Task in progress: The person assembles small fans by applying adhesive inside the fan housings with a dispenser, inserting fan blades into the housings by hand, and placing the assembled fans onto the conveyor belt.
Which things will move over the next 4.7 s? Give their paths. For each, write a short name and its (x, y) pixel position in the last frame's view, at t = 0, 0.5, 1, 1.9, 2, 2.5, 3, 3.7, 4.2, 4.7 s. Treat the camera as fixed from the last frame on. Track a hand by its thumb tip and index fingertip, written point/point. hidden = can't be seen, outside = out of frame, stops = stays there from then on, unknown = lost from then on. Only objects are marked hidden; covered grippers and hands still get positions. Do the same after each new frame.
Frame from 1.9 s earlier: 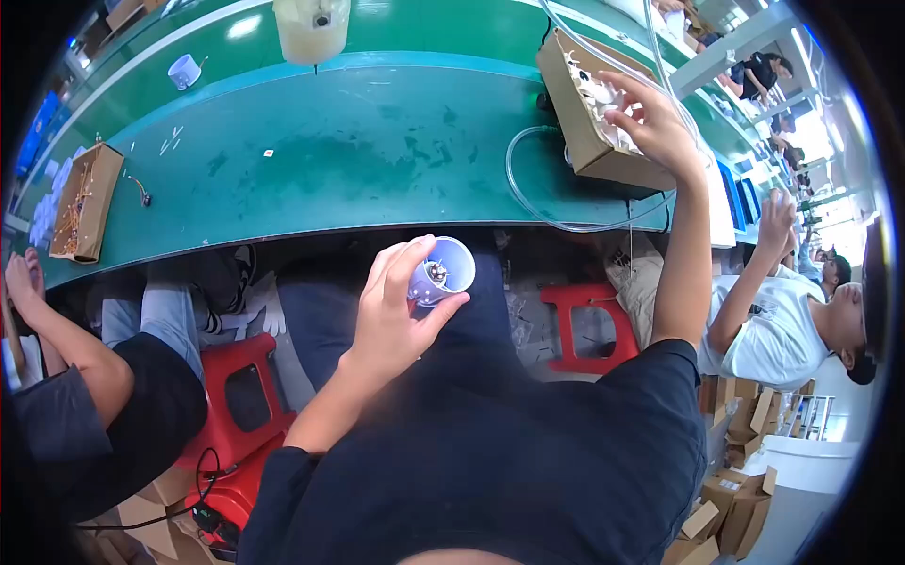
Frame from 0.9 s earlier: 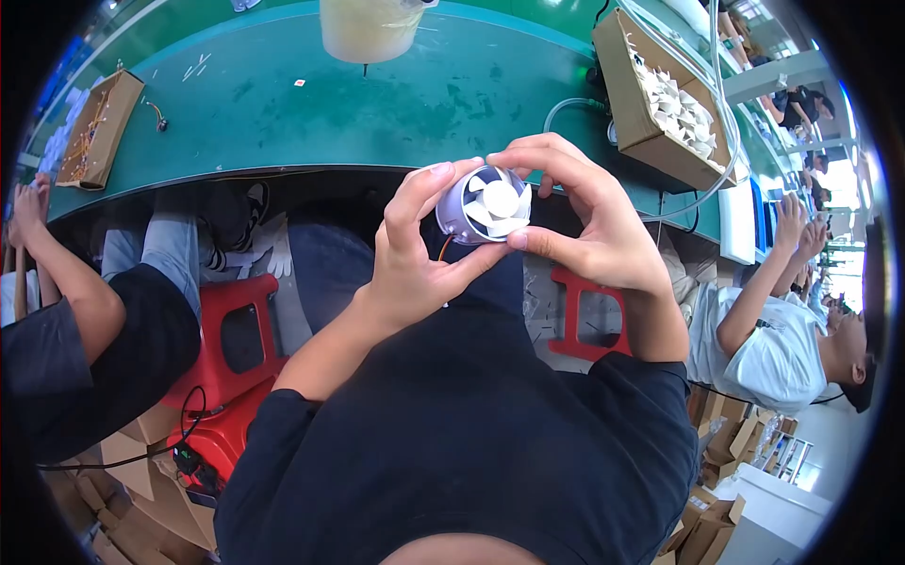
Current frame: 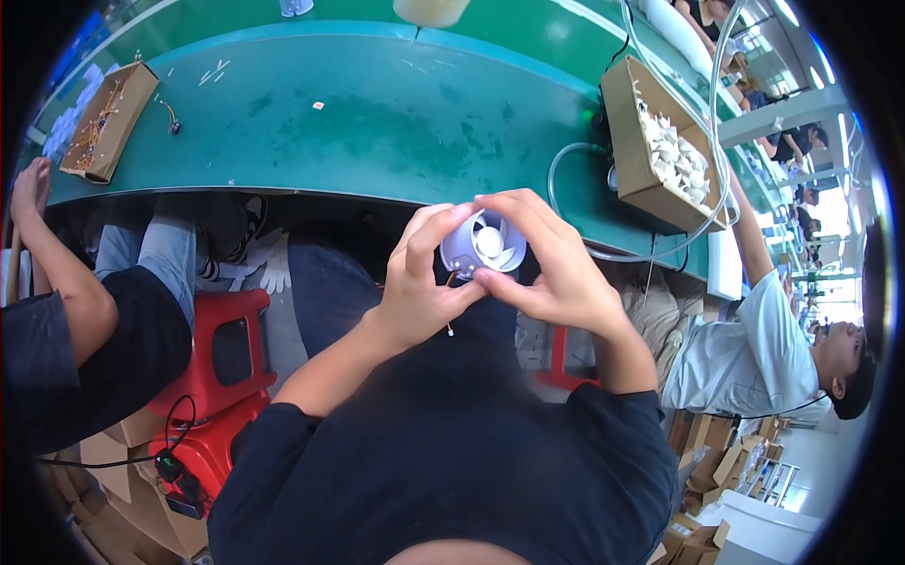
lavender fan housing: (481, 243) hidden hidden hidden hidden (551, 33) (551, 33) hidden hidden hidden
lavender fan housing: (296, 6) (296, 6) (296, 6) (363, 140) (372, 158) (415, 243) (370, 214) (415, 166) hidden hidden
translucent adhesive dispenser: (430, 8) (430, 8) (430, 8) (430, 8) (430, 8) (430, 8) outside (470, 5) (493, 43) (496, 43)
left hand: (498, 281)/(455, 204) (406, 270)/(394, 244) (333, 272)/(308, 253) (342, 266)/(325, 248) (350, 270)/(340, 254) (437, 279)/(407, 191) (393, 231)/(346, 169) (437, 199)/(379, 126) unknown
right hand: (480, 271)/(484, 208) (544, 26)/(564, 27) (474, 3)/outside (510, 31)/(515, 22) (529, 67)/(532, 61) (464, 248)/(458, 227) outside unknown

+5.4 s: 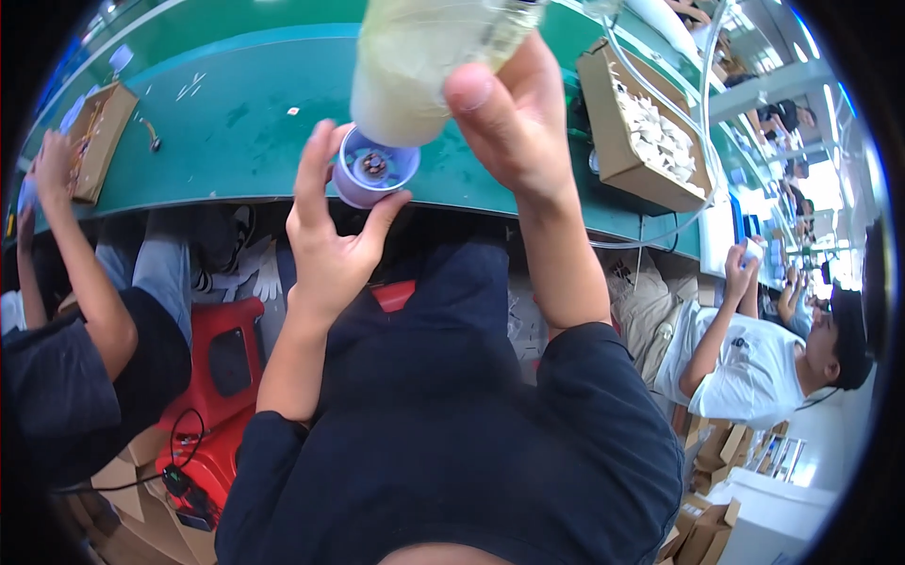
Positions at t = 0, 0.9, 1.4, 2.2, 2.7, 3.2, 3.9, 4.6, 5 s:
lavender fan housing: (375, 168) (461, 224) (497, 212) (492, 241) (474, 261) (456, 251) (469, 4) outside outside
white fan blade: hidden (677, 152) (671, 109) (498, 229) (481, 251) (466, 243) hidden hidden outside
translucent adhesive dispenser: (427, 49) outside stops
left hand: (402, 200)/(332, 130) (463, 266)/(426, 199) (497, 270)/(476, 199) (489, 261)/(464, 195) (482, 266)/(456, 206) (477, 270)/(442, 212) (331, 272)/(303, 252) (339, 262)/(309, 244) (325, 271)/(297, 254)
right hand: (480, 80)/outside (670, 154)/(686, 152) (688, 115)/(672, 94) (513, 235)/(482, 197) (496, 244)/(482, 225) (479, 262)/(472, 204) (470, 0)/(496, 3) outside (485, 46)/(499, 30)

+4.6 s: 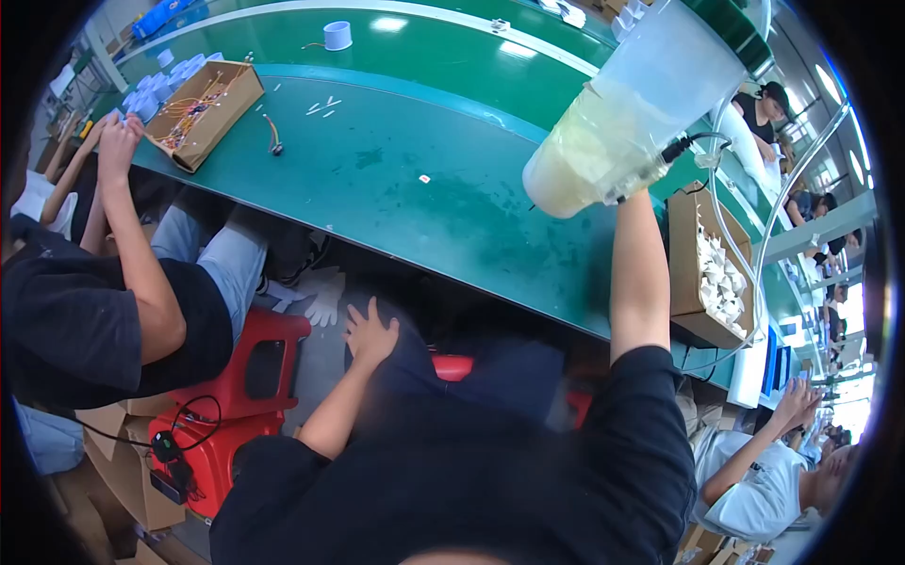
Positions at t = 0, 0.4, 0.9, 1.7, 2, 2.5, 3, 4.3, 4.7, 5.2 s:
lavender fan housing: (337, 37) (337, 37) (337, 37) (362, 42) (414, 42) (434, 258) (473, 311) hidden (541, 303) (566, 310)
translucent adhesive dispenser: (601, 144) (601, 144) (601, 144) (601, 144) (601, 144) (601, 144) (567, 122) (578, 164) (579, 168) (565, 176)
left hand: (398, 320)/(373, 295) (382, 324)/(358, 300) (332, 257)/(334, 256) (363, 56)/(356, 42) (404, 42)/(395, 33) (391, 284)/(375, 269) (450, 317)/(429, 301) unknown
right hand: (614, 106)/(617, 102) (585, 160)/(598, 146) (579, 188)/(588, 175) (567, 198)/(575, 181) (570, 191)/(577, 175) (615, 160)/(612, 138) (610, 215)/(570, 101) (633, 266)/(587, 139) (628, 264)/(591, 140) (622, 257)/(589, 149)

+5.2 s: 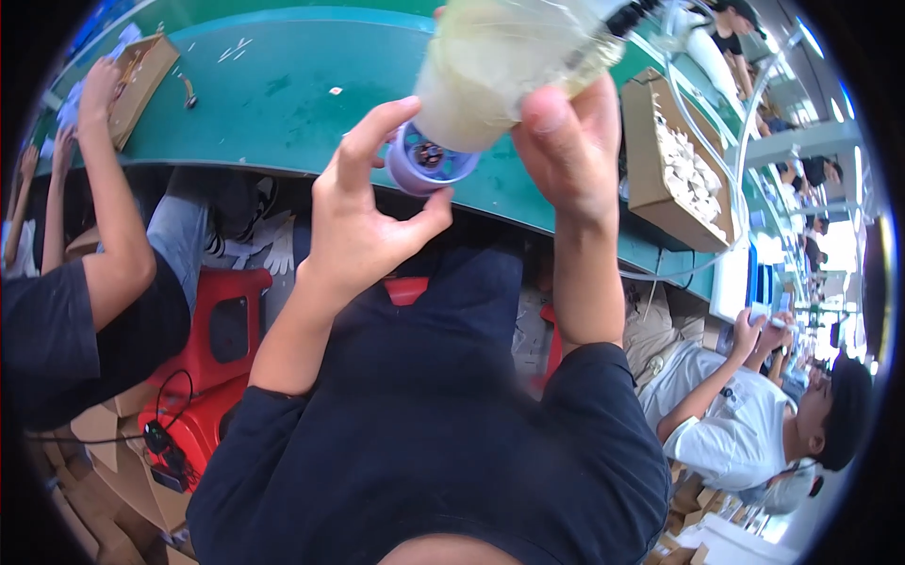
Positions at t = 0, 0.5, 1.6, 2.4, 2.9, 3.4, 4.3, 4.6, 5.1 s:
lavender fan housing: (430, 158) (433, 219) hidden hidden (475, 279) (468, 267) (455, 252) (450, 251) (455, 240)
white fan blade: hidden hidden hidden (671, 155) (704, 152) (608, 249) (472, 253) (463, 249) (463, 240)
translucent adhesive dispenser: (502, 59) outside stops
left hand: (445, 194)/(412, 100) (429, 251)/(384, 168) unknown
right hand: (545, 105)/(503, 3) (656, 126)/(655, 104) (677, 141)/(671, 127) (660, 145)/(668, 131) (728, 163)/(705, 140) (634, 272)/(618, 200) (470, 275)/(476, 212) (465, 274)/(467, 212) (460, 270)/(464, 202)

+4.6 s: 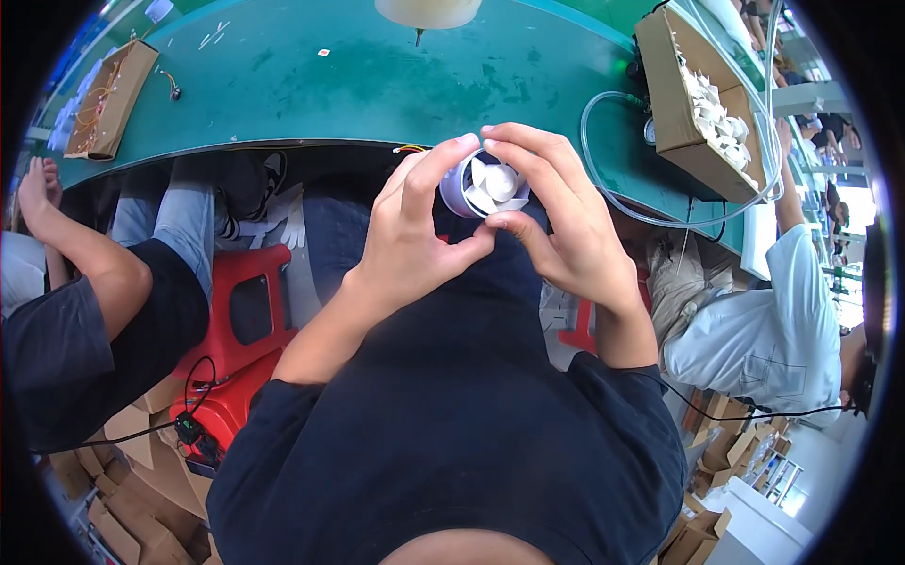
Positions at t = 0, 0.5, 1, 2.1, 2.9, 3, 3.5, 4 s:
lavender fan housing: (479, 185) (482, 174) (492, 182) (494, 202) outside outside outside outside
white fan blade: (493, 184) (492, 174) (499, 182) (495, 201) outside outside outside outside
left hand: (487, 223)/(466, 141) (486, 217)/(463, 129) (492, 214)/(471, 135) (499, 249)/(467, 149) (425, 228)/(415, 195) (395, 227)/(381, 199) (358, 225)/(334, 202) (356, 225)/(334, 202)
right hand: (497, 216)/(493, 146) (491, 212)/(489, 136) (515, 204)/(507, 173) (495, 256)/(511, 156) outside outside outside (560, 91)/(568, 69)

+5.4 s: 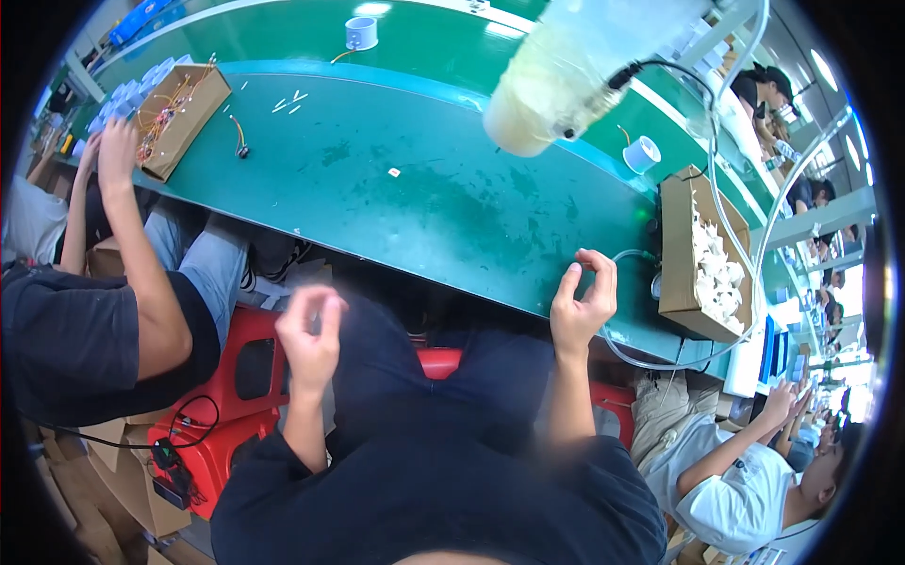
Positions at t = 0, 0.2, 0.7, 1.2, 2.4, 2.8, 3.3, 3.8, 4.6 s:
lavender fan housing: (362, 34) (362, 34) (384, 31) (403, 24) (483, 298) (486, 305) (487, 305) (487, 305) (482, 314)
translucent adhesive dispenser: (557, 88) (557, 88) (557, 88) (557, 88) (568, 183) (574, 179) (574, 175) (573, 173) (520, 118)
left hand: (336, 297)/(336, 294) (348, 133)/(340, 125) (389, 42)/(382, 16) (409, 18)/outside (504, 286)/(471, 226) (508, 290)/(478, 229) unknown
right hand: (579, 264)/(584, 254) (578, 266)/(583, 254) (574, 272)/(577, 261) (574, 262)/(580, 251) (613, 290)/(560, 122) (611, 285)/(572, 123) (613, 285)/(571, 121) (613, 284)/(577, 128) (686, 236)/(682, 214)

